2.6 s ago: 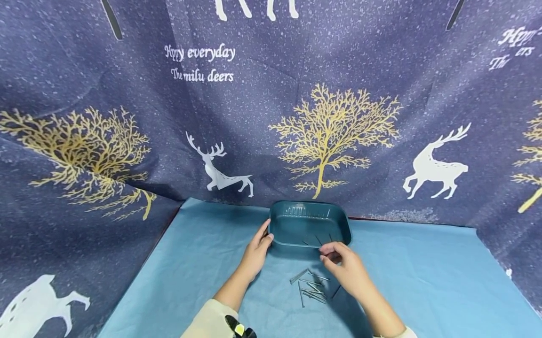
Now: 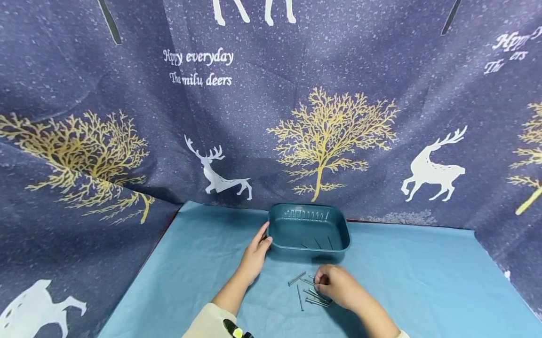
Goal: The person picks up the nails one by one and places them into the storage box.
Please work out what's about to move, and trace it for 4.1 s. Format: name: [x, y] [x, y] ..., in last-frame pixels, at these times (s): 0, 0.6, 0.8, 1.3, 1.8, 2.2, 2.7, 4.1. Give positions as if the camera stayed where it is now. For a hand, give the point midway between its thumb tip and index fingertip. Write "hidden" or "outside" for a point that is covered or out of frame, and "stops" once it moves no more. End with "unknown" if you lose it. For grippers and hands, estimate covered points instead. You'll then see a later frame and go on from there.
silver metal nail: [311, 283] [311, 282] [311, 279] [311, 277] [313, 273] [314, 268] [313, 262] [320, 245]
right hand: [316, 289] [317, 287] [317, 285] [317, 282] [318, 276] [318, 274] [317, 270] [322, 254]

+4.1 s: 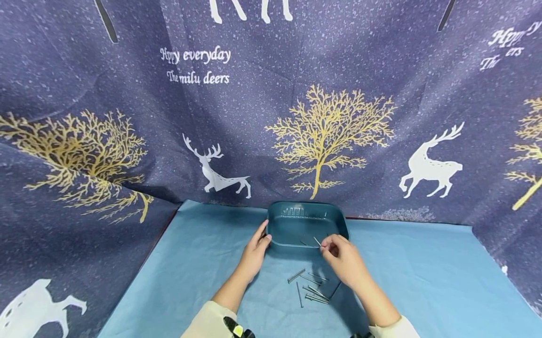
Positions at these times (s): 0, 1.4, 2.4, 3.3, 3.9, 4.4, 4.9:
silver metal nail: [318, 242] [317, 230] [305, 231] stops
right hand: [321, 251] [319, 239] [319, 233] [320, 238] [321, 245] [322, 252] [321, 258]

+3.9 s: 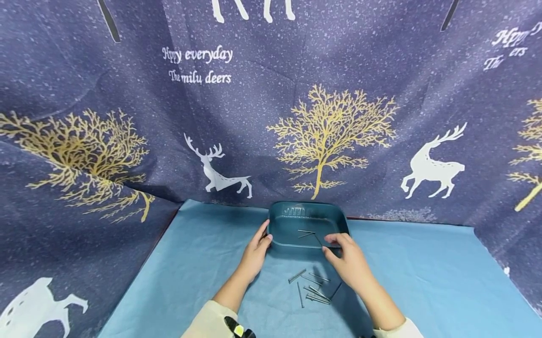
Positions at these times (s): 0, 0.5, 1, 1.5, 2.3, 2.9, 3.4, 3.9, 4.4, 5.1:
silver metal nail: [311, 280] [311, 280] [311, 280] [311, 280] [311, 280] [310, 280] [310, 279] [312, 277] [314, 271] [314, 262]
right hand: [322, 245] [323, 252] [322, 258] [319, 266] [318, 281] [319, 287] [318, 287] [320, 285] [322, 279] [321, 272]

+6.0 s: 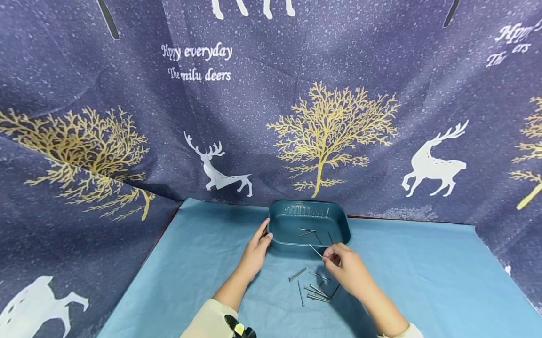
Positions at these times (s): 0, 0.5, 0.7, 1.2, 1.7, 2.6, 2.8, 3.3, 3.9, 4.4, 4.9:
silver metal nail: [317, 252] [317, 243] [317, 240] [318, 233] [315, 235] [308, 232] stops
right hand: [323, 262] [324, 256] [324, 252] [324, 243] [321, 237] [324, 236] [324, 238] [324, 240] [324, 248] [322, 254] [320, 259]

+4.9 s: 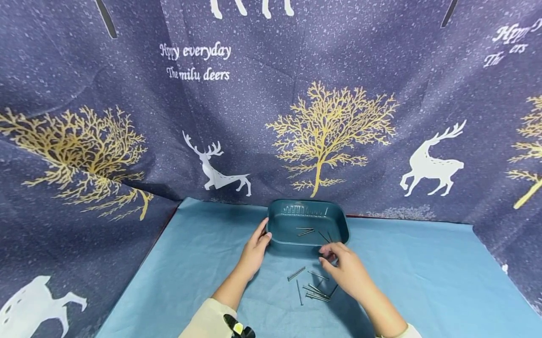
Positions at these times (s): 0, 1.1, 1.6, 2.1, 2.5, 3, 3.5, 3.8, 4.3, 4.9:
silver metal nail: [318, 274] [318, 274] [318, 274] [314, 274] [313, 275] [311, 273] [312, 268] [313, 261] [314, 255] [314, 248]
right hand: [319, 258] [316, 274] [318, 278] [319, 280] [319, 281] [317, 278] [318, 273] [318, 268] [318, 262] [317, 256]

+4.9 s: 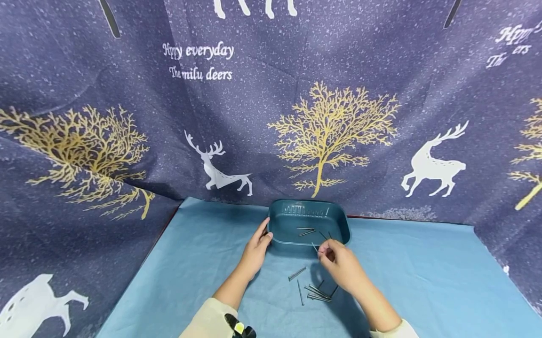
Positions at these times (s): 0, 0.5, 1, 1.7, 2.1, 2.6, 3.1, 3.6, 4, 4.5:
silver metal nail: [316, 248] [316, 239] [320, 232] [322, 226] [304, 227] stops
right hand: [319, 256] [319, 250] [322, 240] [322, 233] [324, 230] [326, 233] [327, 239] [326, 245] [325, 249] [323, 254]

